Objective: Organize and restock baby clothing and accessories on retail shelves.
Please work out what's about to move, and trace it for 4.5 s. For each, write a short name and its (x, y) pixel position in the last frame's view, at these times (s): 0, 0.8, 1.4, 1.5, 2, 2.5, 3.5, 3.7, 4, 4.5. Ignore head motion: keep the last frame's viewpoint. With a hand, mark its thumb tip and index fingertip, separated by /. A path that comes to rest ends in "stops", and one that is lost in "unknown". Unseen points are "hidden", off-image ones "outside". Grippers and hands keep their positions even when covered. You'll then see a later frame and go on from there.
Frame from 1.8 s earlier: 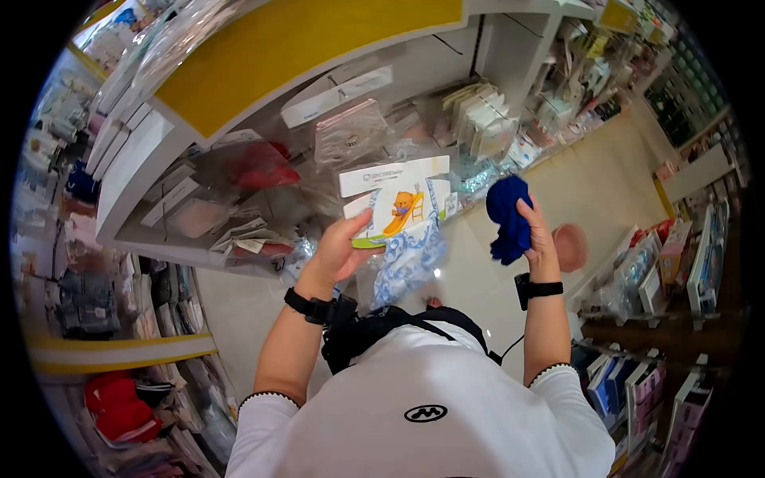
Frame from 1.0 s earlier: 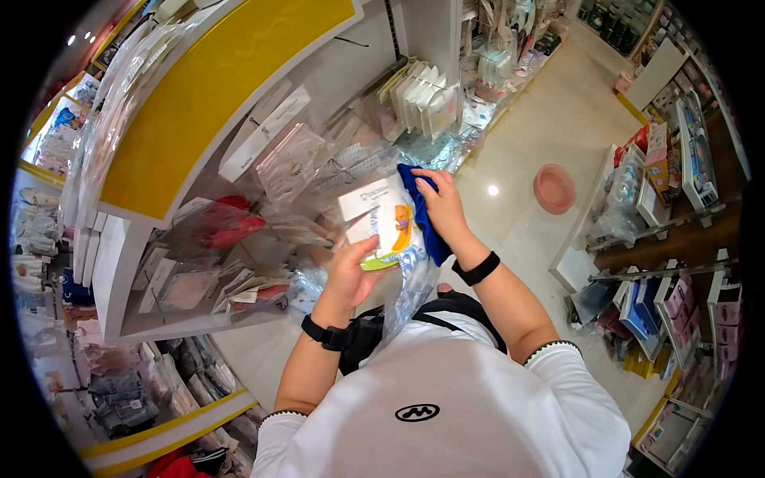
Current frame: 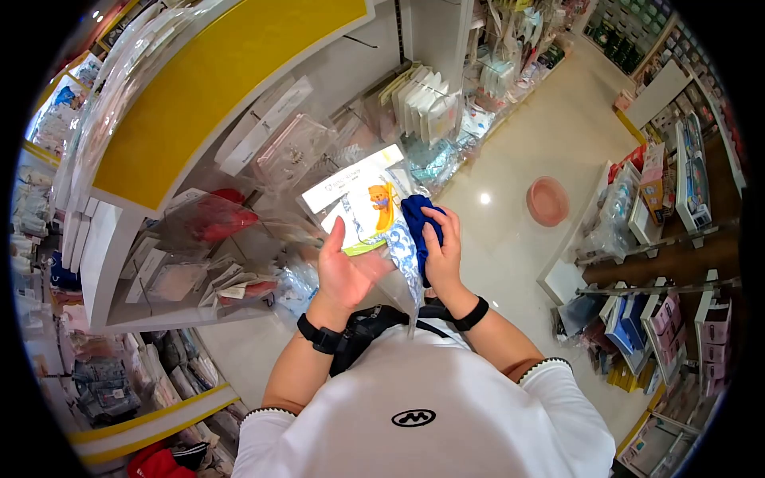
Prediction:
dark blue cleaning cloth: (420, 227) (460, 180) (404, 77) (390, 71) (375, 60) (392, 66) (429, 101) (436, 133) (426, 204) (369, 223)
packaged blue patterned bib with bear card: (375, 217) (393, 171) (363, 88) (350, 84) (325, 78) (321, 78) (342, 79) stops
packaged pink ice-cream bib: hidden hidden hidden hidden hidden hidden (122, 62) (113, 82) (103, 84) hidden
left hand: (340, 216)/(379, 204) (351, 162)/(372, 157) (323, 84)/(317, 89) (315, 75)/(307, 80) (291, 71)/(287, 80) (294, 77)/(291, 83) (172, 129)/(161, 116) (124, 94)/(108, 89) (75, 114)/(81, 106) unknown
right hand: (426, 226)/(425, 212) (456, 146)/(456, 126) (398, 52)/(397, 57) (389, 47)/(385, 50) (367, 34)/(365, 37) (361, 35)/(358, 38) (419, 72)/(419, 74) (426, 102)/(426, 106) (423, 164)/(422, 166) (359, 181)/(354, 185)

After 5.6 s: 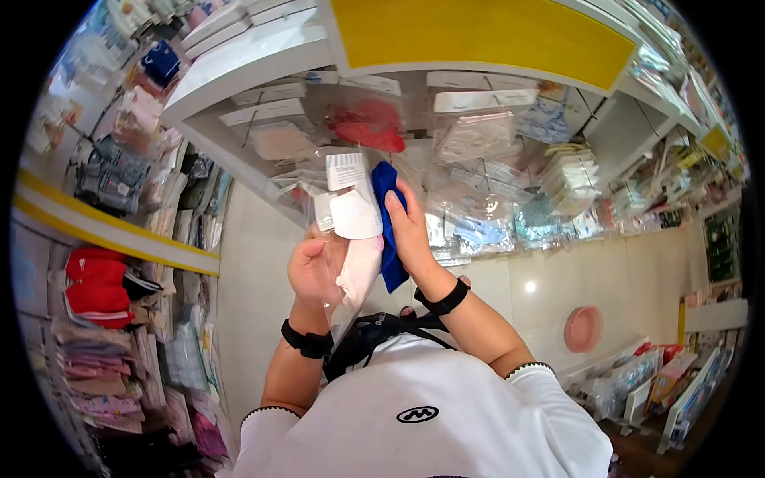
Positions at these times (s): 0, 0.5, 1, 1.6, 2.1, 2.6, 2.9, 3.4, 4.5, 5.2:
dark blue cleaning cloth: (388, 225) (451, 248) (515, 287) (532, 265) (506, 232) (489, 299) (495, 319) (596, 247) (607, 194) (610, 190)
packaged pink ice-cream bib: (353, 233) (424, 232) (463, 256) (449, 242) (480, 268) (496, 247) (505, 231) (544, 212) (561, 175) (586, 164)
left hand: (320, 240)/(343, 206) (428, 242)/(436, 225) (438, 221)/(436, 187) (415, 211)/(436, 218) (498, 249)/(501, 229) (497, 230)/(509, 228) (478, 186)/(501, 197) (519, 187)/(527, 196) (540, 157)/(536, 160) (592, 144)/(585, 142)
right hand: (388, 198)/(388, 182) (468, 222)/(454, 208) (522, 246)/(506, 238) (552, 240)/(536, 236) (509, 229)/(513, 206) (506, 249)/(502, 241) (537, 290)/(523, 282) (601, 227)/(602, 206) (602, 170)/(597, 172) (610, 164)/(607, 168)

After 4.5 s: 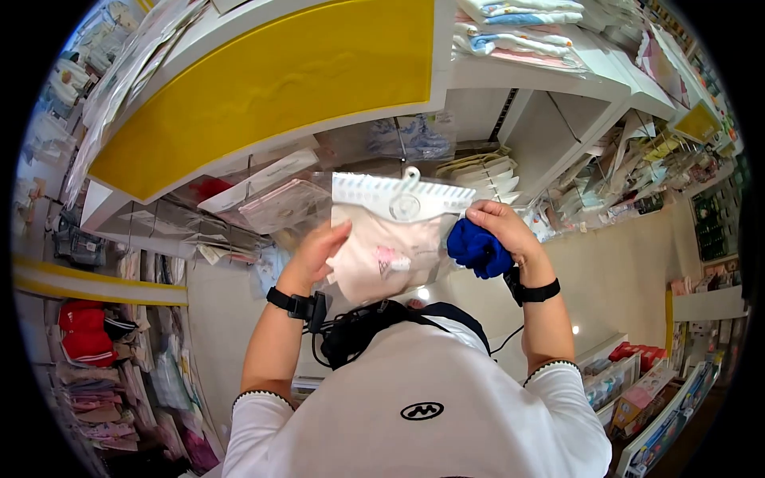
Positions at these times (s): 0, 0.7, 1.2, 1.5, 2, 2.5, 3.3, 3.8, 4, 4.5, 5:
dark blue cleaning cloth: (477, 247) (476, 245) (482, 246) (480, 231) (482, 235) (496, 268) (592, 205) (591, 195) (591, 193) (594, 197) (584, 191)
packaged pink ice-cream bib: (388, 237) (415, 220) (435, 208) (426, 196) (432, 204) (448, 243) (556, 184) (556, 176) (556, 174) (556, 176) (551, 155)
left hand: (348, 224)/(362, 218) (381, 214)/(377, 209) (390, 199)/(385, 194) (393, 174)/(385, 170) (398, 196)/(393, 194) (437, 225)/(433, 220) (578, 145)/(572, 139) (581, 141)/(575, 137) (580, 141)/(574, 138) (583, 139)/(580, 135) (564, 112)/(554, 108)
right hand: (468, 213)/(463, 216) (475, 207)/(472, 212) (480, 209)/(475, 211) (481, 195)/(476, 196) (485, 201)/(481, 201) (509, 235)/(517, 208) (606, 176)/(604, 171) (601, 165)/(598, 166) (602, 164)/(598, 165) (602, 166)/(599, 168) (596, 162)/(595, 149)

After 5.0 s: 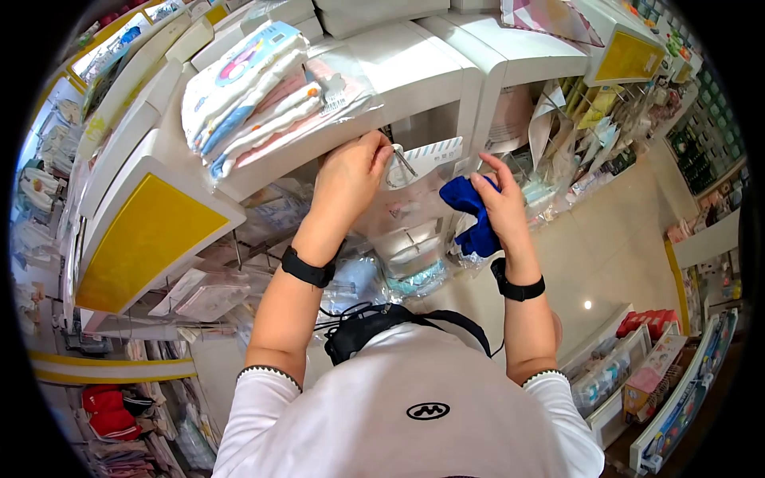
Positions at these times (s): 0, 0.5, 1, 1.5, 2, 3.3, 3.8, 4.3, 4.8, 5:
dark blue cleaning cloth: (471, 214) (471, 245) (475, 262) (432, 228) (410, 180) (337, 348) (235, 388) (218, 412) (194, 417) (192, 419)
packaged pink ice-cream bib: (412, 191) (405, 178) (395, 167) (382, 164) (358, 179) stops
packaged peach balloon bib with gray card: (67, 267) (67, 267) (67, 267) (67, 267) (67, 267) (56, 379) (200, 424) (226, 435) (203, 424) (198, 421)
left hand: (389, 148)/(381, 147) (360, 126)/(353, 119) (354, 111)/(347, 97) (319, 140)/(306, 122) (277, 324)/(282, 311) unknown
right hand: (475, 176)/(479, 157) (475, 209)/(471, 201) (478, 228)/(473, 223) (423, 201)/(426, 173) (406, 140)/(406, 129) (332, 322)/(328, 314) (226, 383)/(221, 363) (222, 419)/(207, 405) (199, 425)/(190, 414) (199, 429)/(187, 421)

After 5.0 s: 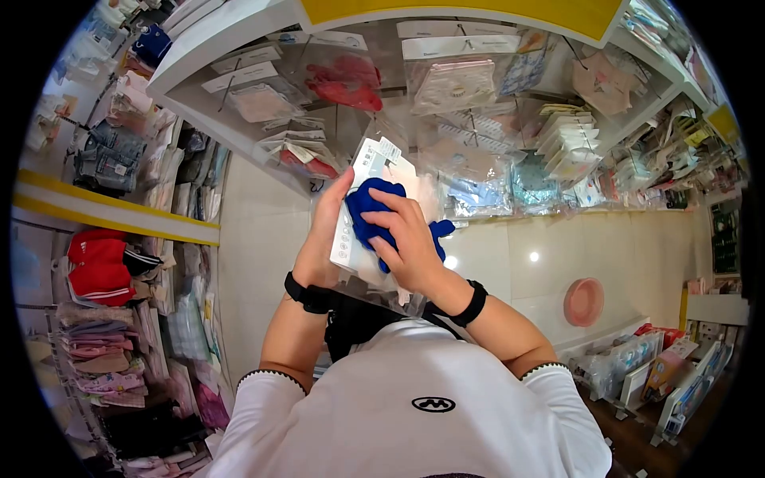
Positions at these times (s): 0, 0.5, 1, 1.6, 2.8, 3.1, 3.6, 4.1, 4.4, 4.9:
dark blue cleaning cloth: (380, 216) (445, 221) (468, 209) (455, 222) (443, 233) (404, 185) (454, 184) (443, 212) (364, 258) (477, 274)
packaged peach balloon bib with gray card: (385, 225) (370, 202) (417, 223) (424, 204) (348, 228) (356, 224) (343, 227) (333, 229) (338, 210) (356, 212)
left hand: (350, 167)/(387, 170) (350, 174)/(365, 148) (399, 201)/(415, 158) (387, 160)/(413, 154) (358, 150)/(394, 143) (360, 160)/(394, 146) (336, 159)/(365, 142) (325, 145)/(354, 133) (339, 135)/(366, 130) (331, 144)/(337, 140)
right hand: (374, 243)/(368, 217) (448, 225)/(451, 204) (483, 164)/(484, 155) (459, 211)/(467, 195) (450, 215)/(446, 186) (385, 214)/(377, 193) (440, 206)/(436, 184) (446, 201)/(445, 181) (355, 294)/(335, 289) (485, 260)/(478, 250)

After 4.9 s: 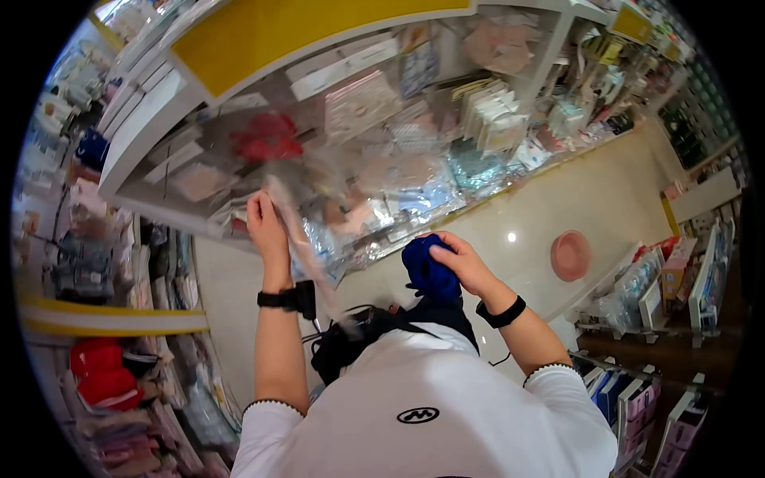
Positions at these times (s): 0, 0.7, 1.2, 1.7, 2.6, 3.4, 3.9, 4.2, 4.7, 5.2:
dark blue cleaning cloth: (430, 266) (472, 224) (547, 132) (565, 85) (557, 58) (557, 84) (555, 103) (527, 74) (452, 133) (398, 181)
packaged peach balloon bib with gray card: (305, 251) (443, 201) (495, 132) (508, 91) (518, 66) (509, 68) (506, 56) stops
packaged pale pink round bib: hidden hidden hidden hidden hidden hidden hidden (231, 0) (231, 0) (149, 45)
left hand: (264, 199)/(268, 193) (463, 174)/(466, 167) (531, 93)/(528, 87) (549, 51)/(545, 50) (550, 32)/(547, 31) (528, 18)/(521, 14) (520, 25)/(514, 21) (528, 78)/(520, 58) outside (60, 103)/(63, 95)
right hand: (432, 251)/(423, 244) (472, 198)/(485, 156) (541, 104)/(540, 102) (562, 61)/(560, 53) (557, 37)/(555, 32) (563, 63)/(559, 62) (567, 78)/(556, 80) (533, 67)/(514, 65) (460, 99)/(447, 97) (411, 140)/(397, 139)

